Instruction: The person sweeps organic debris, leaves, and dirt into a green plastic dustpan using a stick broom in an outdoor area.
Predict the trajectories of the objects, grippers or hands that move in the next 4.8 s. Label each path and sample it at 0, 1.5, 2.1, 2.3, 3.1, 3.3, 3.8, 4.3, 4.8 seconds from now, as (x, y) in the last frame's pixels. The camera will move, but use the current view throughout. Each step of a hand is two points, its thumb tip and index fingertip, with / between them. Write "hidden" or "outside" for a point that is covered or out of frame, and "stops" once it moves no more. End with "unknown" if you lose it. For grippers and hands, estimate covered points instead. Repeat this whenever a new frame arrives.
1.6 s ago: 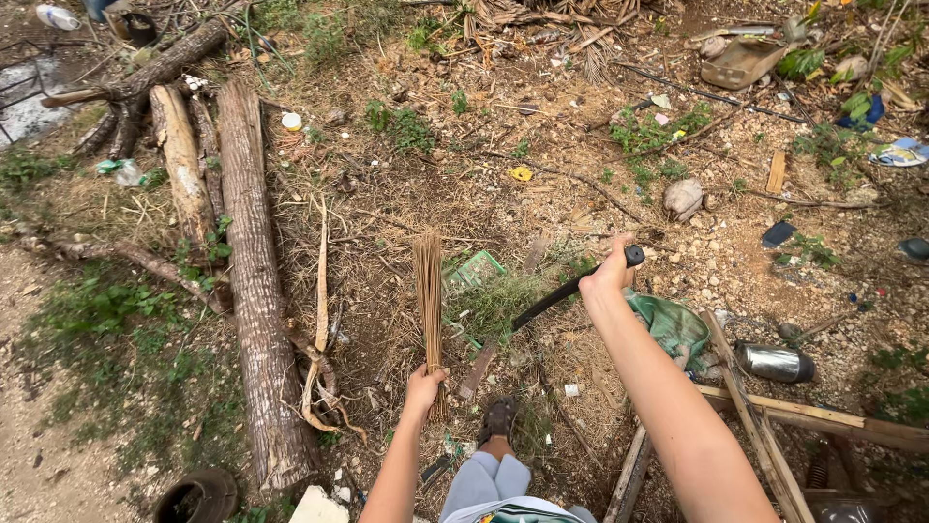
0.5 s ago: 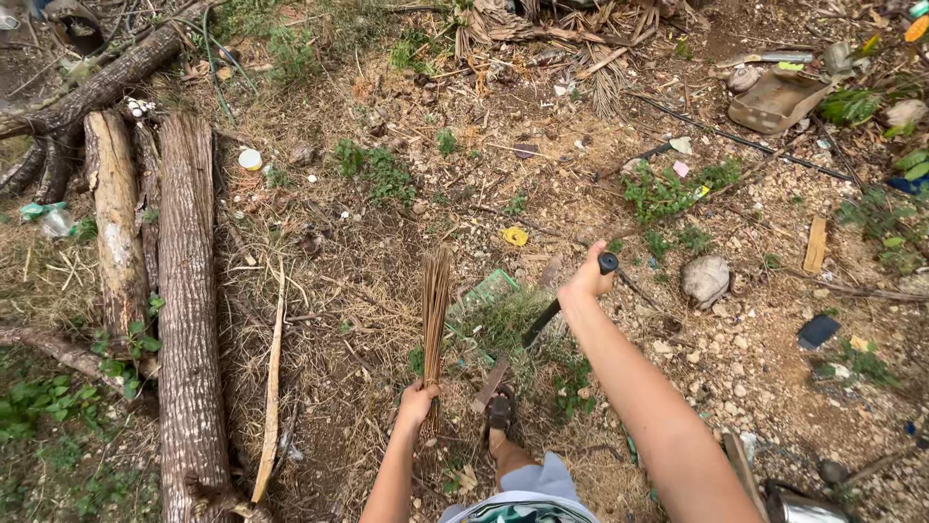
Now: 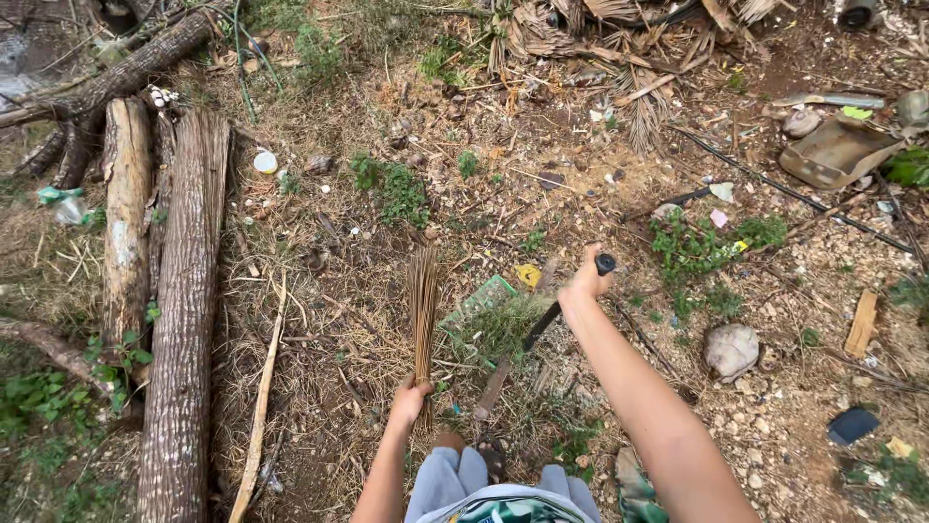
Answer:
stick broom: (422, 328) (413, 138) (416, 130) (416, 141) (474, 184) (485, 199) (496, 196) (479, 152) (490, 166)
green long-handled dustpan: (486, 315) (460, 86) (453, 85) (453, 89) (491, 64) (517, 72) (570, 115) (620, 135) (641, 146)
clump of pale green grass: (498, 328) (484, 135) (456, 137) (453, 148) (457, 141) stops
flat grey-brown wood strip: (493, 386) (511, 174) (418, 140) (409, 153) stops
left hand: (432, 379)/(426, 367) (420, 163)/(417, 170) (423, 150)/(412, 156) (422, 161)/(416, 171) (462, 207)/(464, 215) (462, 209)/(464, 212) (482, 217)/(481, 212) (483, 196)/(476, 188) (511, 210)/(503, 202)
right hand: (599, 243)/(594, 254) (498, 61)/(505, 53) (458, 156)/(456, 145) (454, 162)/(462, 155) (489, 178)/(495, 178) (503, 189)/(512, 186) (512, 215)/(519, 216) (539, 217)/(545, 221) (571, 222)/(575, 225)

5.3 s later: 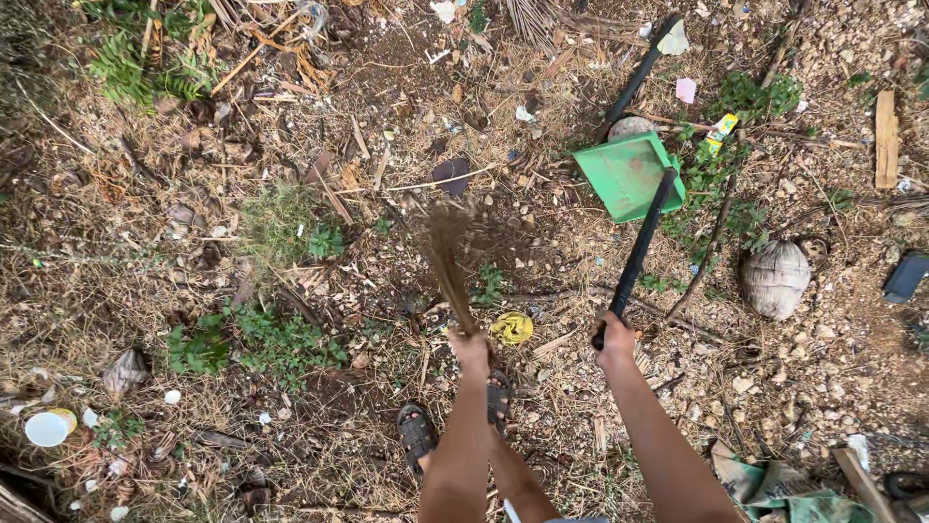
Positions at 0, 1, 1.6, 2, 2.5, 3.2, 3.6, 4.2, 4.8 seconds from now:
stick broom: (454, 286) (451, 251) (437, 190) (477, 138) (476, 176) (457, 200) (460, 215) (492, 178) (508, 150)
green long-handled dustpan: (630, 176) (658, 181) (635, 158) (604, 154) (602, 158) (598, 156) (597, 162) (617, 164) (623, 158)
dark purple flat scrap: (451, 176) (451, 176) (369, 164) (318, 157) (328, 160) stops
left hand: (481, 320)/(458, 310) (534, 308)/(498, 295) (496, 236)/(471, 226) (497, 176)/(492, 173) (497, 226)/(473, 215) (460, 234)/(459, 231) (509, 284)/(485, 269) (561, 235)/(533, 223) (614, 181)/(581, 180)
right hand: (598, 307)/(600, 312) (639, 265)/(637, 270) (591, 207)/(589, 215) (604, 171)/(597, 169) (601, 175)/(595, 174) (596, 175)/(590, 174) (598, 183)/(590, 182) (633, 169)/(633, 172) (658, 145)/(650, 144)

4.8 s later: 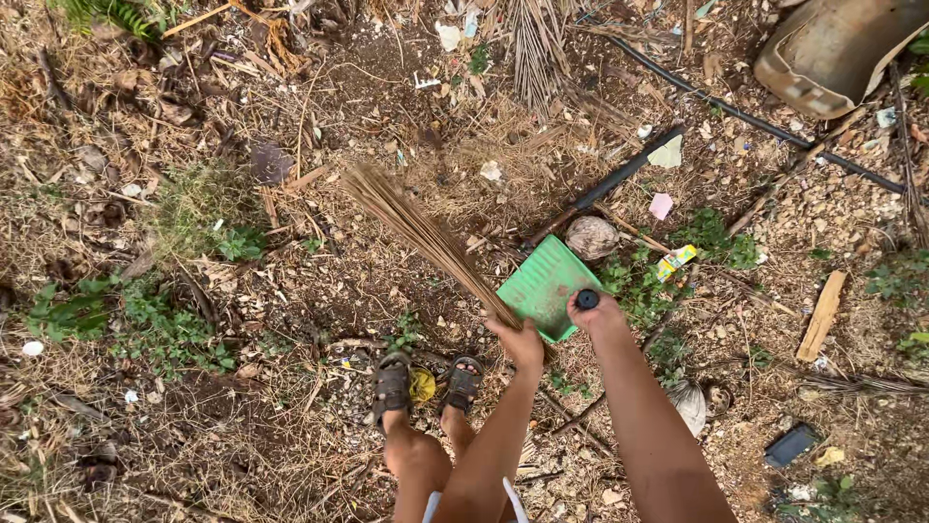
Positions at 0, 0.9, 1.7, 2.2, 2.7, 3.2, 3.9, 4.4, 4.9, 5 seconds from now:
stick broom: (433, 247) (384, 180) (323, 145) (259, 147) (291, 31) (229, 158) (318, 218) (218, 252) (299, 408) (311, 466)
green long-handled dustpan: (550, 288) (547, 182) (495, 122) (487, 112) (491, 115) (482, 109) (424, 131) (411, 162) (307, 288) (294, 316)
left hand: (527, 318)/(496, 303) (453, 248)/(428, 236) (395, 194)/(369, 191) (326, 161)/(318, 164) (323, 85)/(318, 81) (306, 205)/(297, 204) (373, 281)/(366, 272) (321, 341)/(294, 334) (391, 452)/(376, 453) (400, 489)/(381, 496)
right hand: (587, 287)/(579, 285) (691, 250)/(693, 256) (552, 134)/(541, 135) (507, 134)/(499, 134) (527, 127)/(511, 125) (503, 121)/(488, 118) (437, 119)/(423, 124) (426, 150)/(408, 159) (316, 242)/(308, 256) (304, 259)/(298, 273)

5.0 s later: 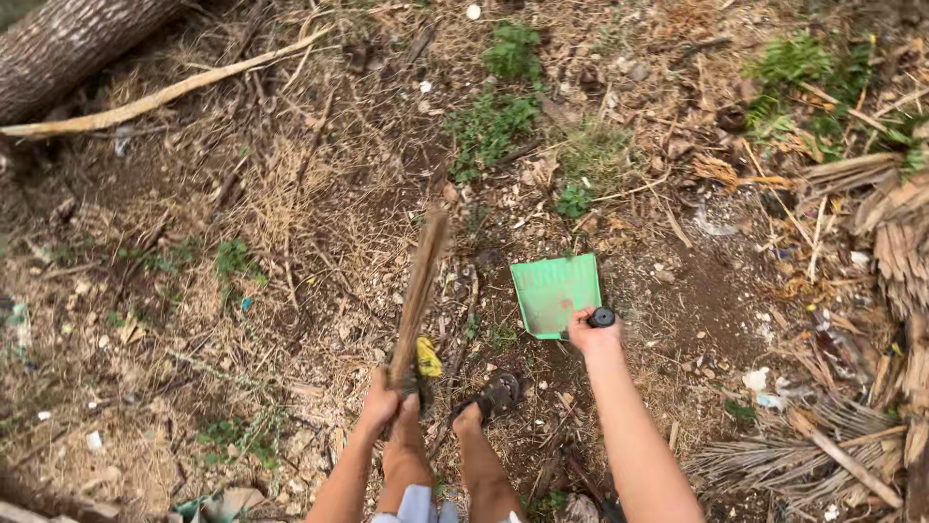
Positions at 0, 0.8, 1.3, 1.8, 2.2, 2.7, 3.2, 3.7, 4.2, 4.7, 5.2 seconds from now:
stick broom: (418, 302) (496, 288) (432, 279) (302, 335) (513, 291) (339, 268) (455, 277) (316, 261) outside outside outside
green long-handled dustpan: (556, 295) (519, 289) (526, 287) (525, 291) (525, 291) (532, 287) (522, 291) (423, 302) (147, 302) outside outside
left hand: (402, 392)/(388, 367) (457, 385)/(454, 347) (424, 343)/(419, 320) (358, 381)/(337, 370) (473, 381)/(475, 346) (379, 318)/(361, 302) (435, 347)/(436, 315) (319, 364)/(312, 358) (41, 397)/(61, 396) outside outside
right hand: (609, 310)/(601, 308) (583, 300)/(574, 298) (586, 305)/(577, 300) (583, 301)/(569, 295) (571, 294)/(563, 291) (586, 295)/(577, 293) (569, 300)/(559, 300) (481, 277)/(469, 277) (154, 221)/(136, 227) outside outside

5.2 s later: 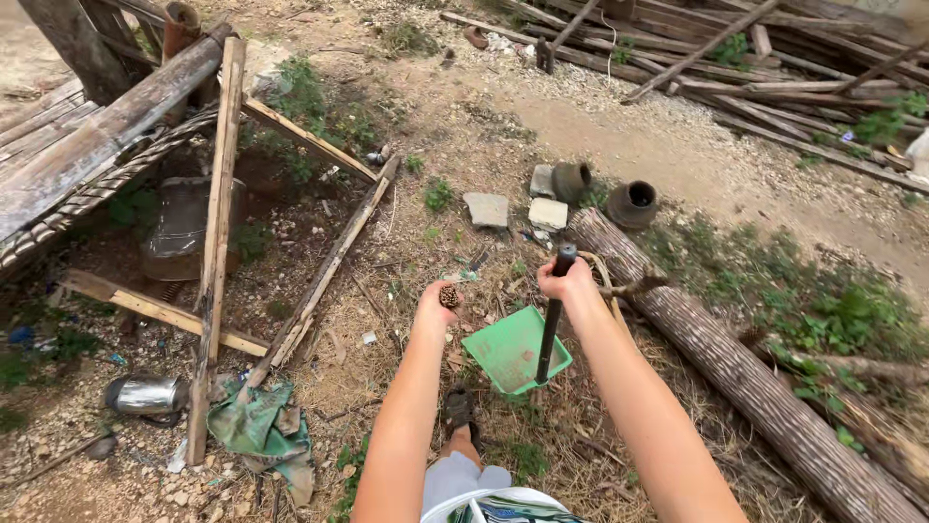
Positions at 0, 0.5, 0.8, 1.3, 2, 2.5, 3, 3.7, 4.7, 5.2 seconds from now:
stick broom: (449, 298) (415, 174) (410, 97) (411, 13) outside outside outside outside outside outside
green long-handled dustpan: (517, 350) (470, 231) (461, 160) (498, 66) (390, 9) outside outside outside outside outside
left hand: (445, 275)/(448, 279) (428, 183)/(433, 187) (447, 115)/(448, 117) (449, 38)/(440, 39) outside outside outside outside outside outside
right hand: (567, 255)/(559, 254) (529, 168)/(518, 166) (505, 108)/(489, 111) (496, 40)/(484, 43) outside outside outside outside outside outside

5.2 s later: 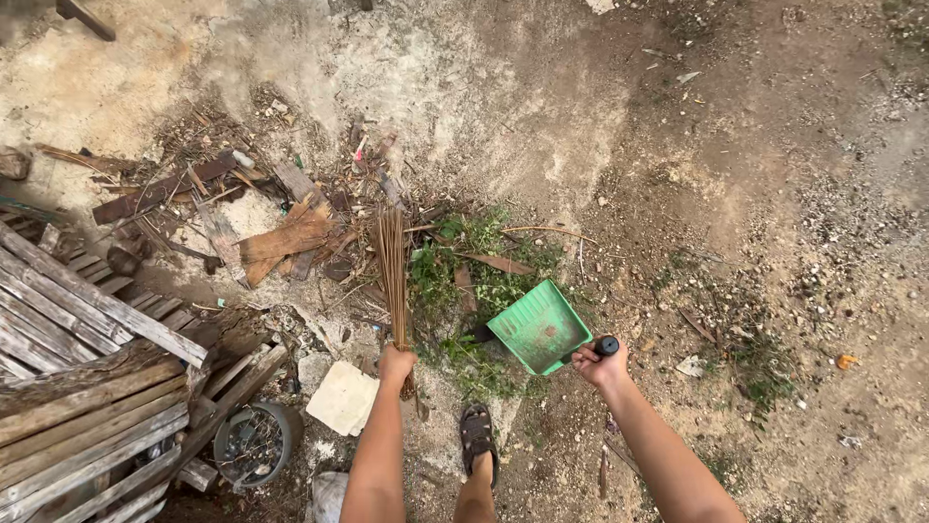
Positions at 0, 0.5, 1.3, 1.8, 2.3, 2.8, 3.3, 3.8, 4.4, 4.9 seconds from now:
stick broom: (393, 291) (353, 262) (519, 346) (426, 387) (401, 376) (418, 360) (524, 293) (622, 268) (545, 348) (547, 326)
green long-handled dustpan: (539, 327) (522, 279) (528, 284) (590, 223) (584, 233) (572, 222) (590, 217) (599, 215) (606, 220) (605, 220)
pile of leafy green weeds: (464, 291) (464, 291) (482, 277) (504, 273) (504, 273) (504, 273) (523, 261) (559, 248) (559, 261) (548, 260)
reddish-brown wood strip: (501, 263) (501, 263) (501, 263) (501, 263) (501, 263) (501, 263) (501, 263) (574, 176) (583, 190) (583, 190)
crumpled clear plastic wrapper: hidden hidden (465, 264) (465, 264) (465, 264) (465, 264) (487, 246) (523, 229) (576, 204) (558, 204)
left hand: (412, 355)/(398, 344) (373, 303)/(359, 293) (519, 421)/(510, 383) (458, 463)/(439, 443) (439, 418)/(408, 409) (462, 376)/(432, 373) (568, 334)/(539, 318) (664, 311)/(637, 290) (587, 403)/(553, 390) (598, 351)/(566, 344)
right hand: (605, 335)/(600, 341) (594, 275)/(586, 277) (558, 272)/(554, 280) (606, 236)/(608, 242) (601, 235)/(603, 239) (593, 197)/(598, 202) (616, 181)/(621, 189) (636, 179)/(641, 184) (634, 195)/(638, 201) (642, 193)/(645, 196)

